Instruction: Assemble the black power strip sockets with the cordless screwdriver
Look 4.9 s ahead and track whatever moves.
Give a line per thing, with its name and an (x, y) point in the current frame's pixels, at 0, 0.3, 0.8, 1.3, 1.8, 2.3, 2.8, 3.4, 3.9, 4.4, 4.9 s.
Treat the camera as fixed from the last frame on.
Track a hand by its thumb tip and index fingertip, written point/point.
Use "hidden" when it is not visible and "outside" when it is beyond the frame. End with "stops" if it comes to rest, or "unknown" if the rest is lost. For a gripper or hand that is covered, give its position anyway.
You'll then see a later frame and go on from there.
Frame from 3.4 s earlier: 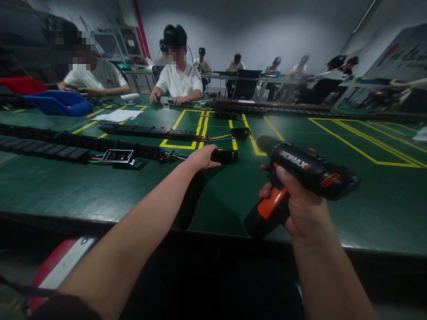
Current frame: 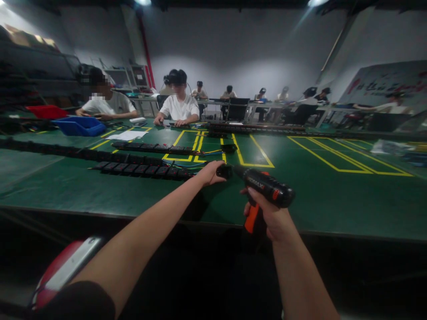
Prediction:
black and orange cordless screwdriver: (264, 193) (267, 191) (261, 191) (240, 177) (224, 177) (221, 177) (222, 175) (221, 176) (229, 166) (231, 161) (226, 162)
black power strip with grey sockets: (160, 172) (162, 171) (154, 168) stops
left hand: (227, 176)/(226, 166) (218, 181)/(216, 170) (213, 169)/(210, 158) (213, 166)/(210, 154) (213, 166)/(211, 156) (212, 165)/(213, 157) (212, 165)/(212, 155) (211, 165)/(213, 155) (214, 166)/(211, 155) stops
right hand: (248, 187)/(248, 183) (252, 185)/(253, 181) (244, 190)/(245, 188) (237, 183)/(232, 160) (229, 187)/(221, 166) (228, 186)/(218, 166) (230, 186)/(220, 164) (228, 185)/(219, 164) (228, 173)/(223, 159) (224, 169)/(226, 166) (220, 170)/(218, 163)

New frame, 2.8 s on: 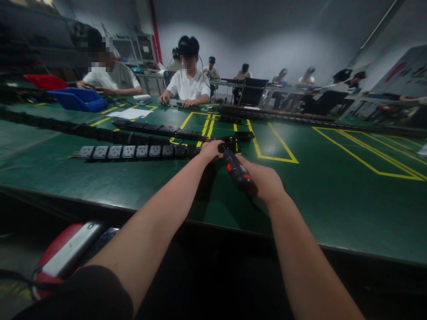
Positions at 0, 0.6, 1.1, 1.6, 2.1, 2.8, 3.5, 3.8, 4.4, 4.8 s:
black and orange cordless screwdriver: (237, 169) (236, 170) (247, 159) (251, 153) (243, 154) (242, 151) (244, 150) stops
right hand: (246, 183)/(236, 156) (244, 182)/(234, 155) (245, 167)/(240, 149) (241, 162)/(243, 158) (236, 163)/(234, 154) (234, 162)/(232, 153) (239, 162)/(237, 159) stops

